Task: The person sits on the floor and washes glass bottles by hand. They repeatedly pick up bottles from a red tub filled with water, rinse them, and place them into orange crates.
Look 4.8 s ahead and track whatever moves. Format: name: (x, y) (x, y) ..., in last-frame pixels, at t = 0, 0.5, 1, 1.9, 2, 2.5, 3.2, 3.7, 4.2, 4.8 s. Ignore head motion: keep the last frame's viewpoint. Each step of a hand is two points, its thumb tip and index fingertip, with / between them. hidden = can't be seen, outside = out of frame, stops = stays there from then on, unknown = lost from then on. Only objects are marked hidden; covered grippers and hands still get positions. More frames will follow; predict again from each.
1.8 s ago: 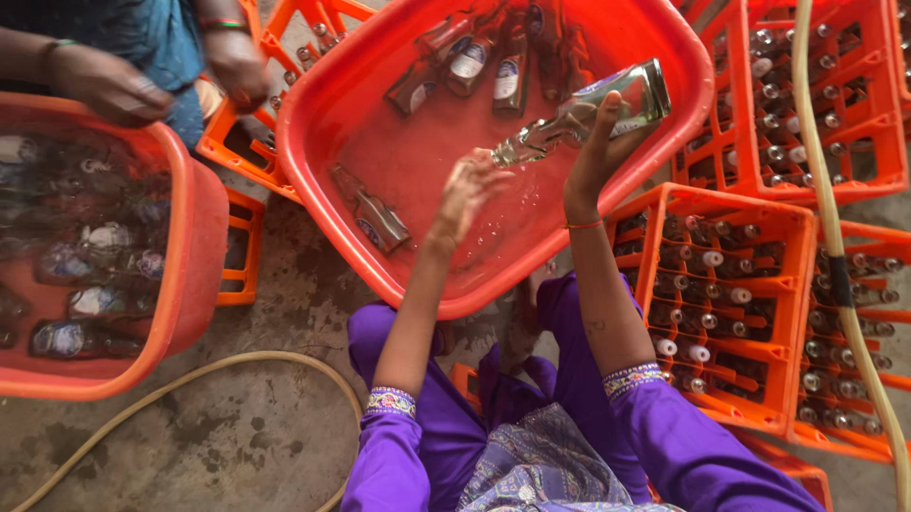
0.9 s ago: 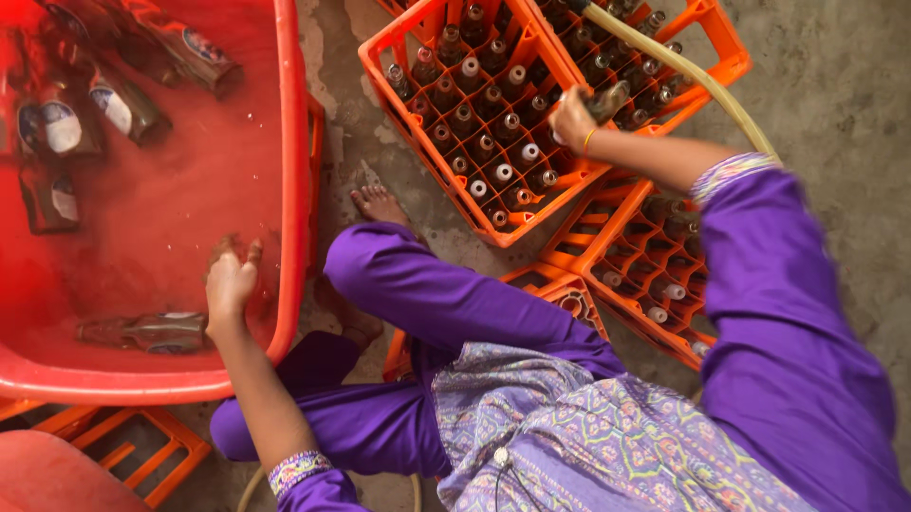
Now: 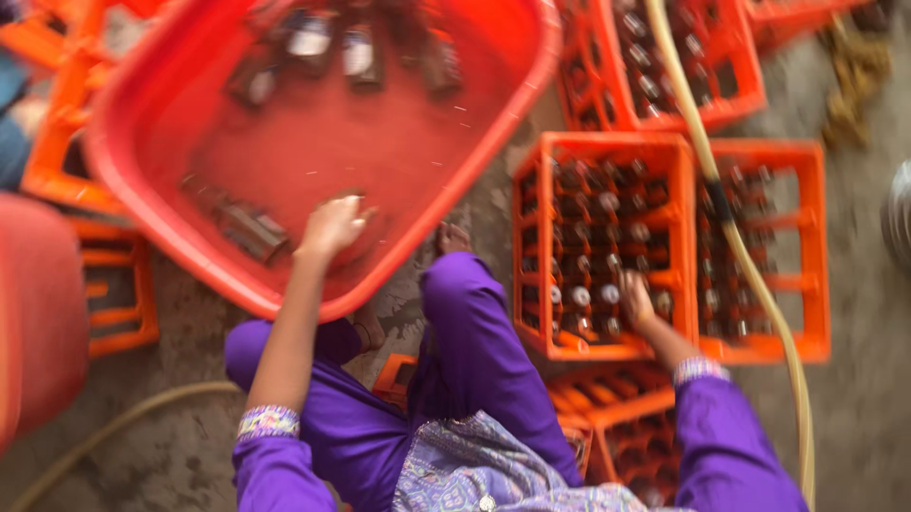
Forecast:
clear glass bottle: (438, 60) (438, 60) (438, 60) (435, 53) (431, 61) (317, 100) (342, 85) (397, 39) (376, 69) (342, 100)
left hand: (372, 211)/(354, 206) (362, 209)/(352, 212) (375, 209)/(360, 203) (375, 200)/(356, 184) (367, 192)/(345, 174) (361, 178)/(319, 128) (346, 176)/(303, 137) (337, 168)/(313, 148) (343, 171)/(329, 154) (338, 164)/(302, 131)
right hand: (626, 286)/(627, 265) (609, 300)/(612, 282) (617, 295)/(622, 291) (441, 98)/(448, 69) (433, 103)/(440, 69) (332, 152)/(344, 54) (332, 119)/(375, 41) (357, 87)/(405, 25) (349, 104)/(393, 34) (366, 119)/(361, 65)

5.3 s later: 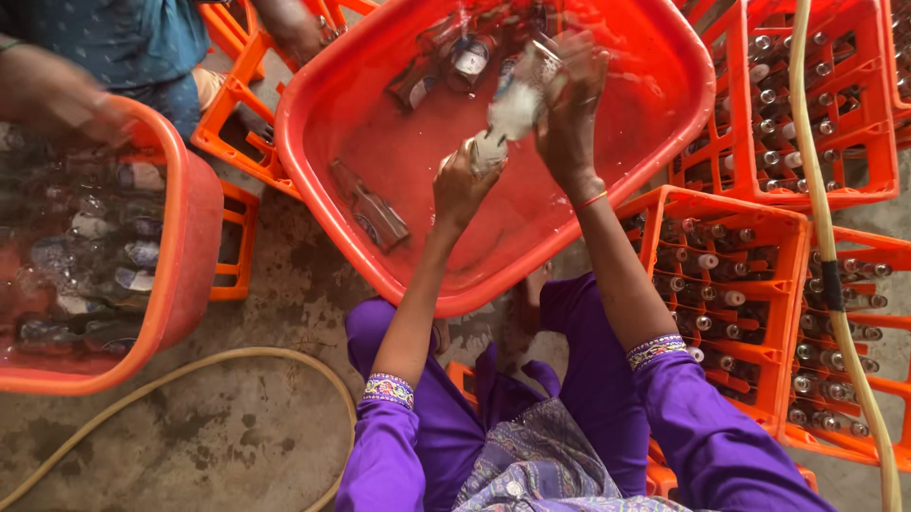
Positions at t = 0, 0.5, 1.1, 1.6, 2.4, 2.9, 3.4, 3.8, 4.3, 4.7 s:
clear glass bottle: (518, 102) (573, 79) (565, 77) (567, 81) stops
left hand: (504, 166)/(476, 141) (499, 162)/(481, 133) (430, 140)/(485, 129) (437, 139)/(484, 134) (458, 144)/(485, 131) (460, 143)/(496, 129) (458, 140)/(496, 130) (446, 142)/(490, 133) stops
right hand: (545, 107)/(548, 71) (557, 69)/(638, 38) (562, 68)/(628, 34) (560, 69)/(635, 39) (571, 69)/(641, 42) stops

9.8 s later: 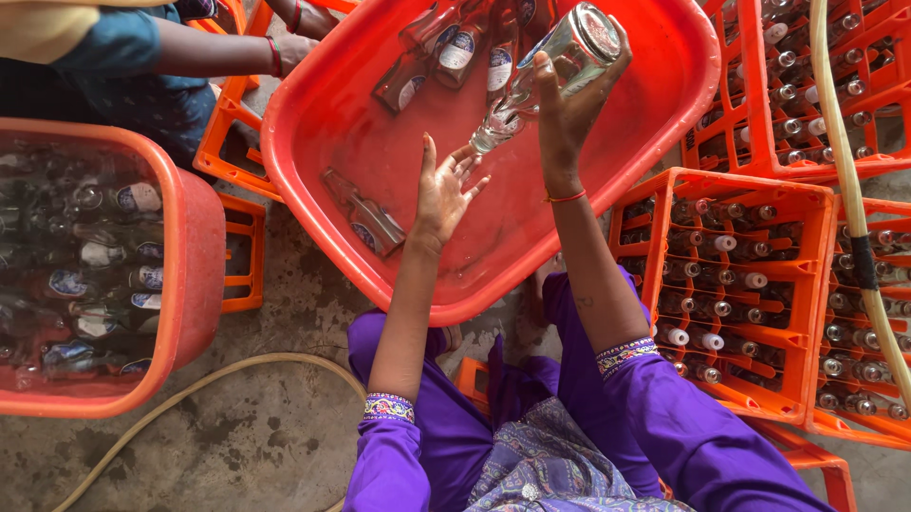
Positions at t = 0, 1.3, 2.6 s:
clear glass bottle: (549, 75) (549, 77) (755, 287)
left hand: (421, 143)/(474, 147) (425, 145)/(473, 149) (422, 185)/(396, 166)
right hand: (541, 57)/(613, 24) (541, 58)/(612, 26) (703, 311)/(718, 265)

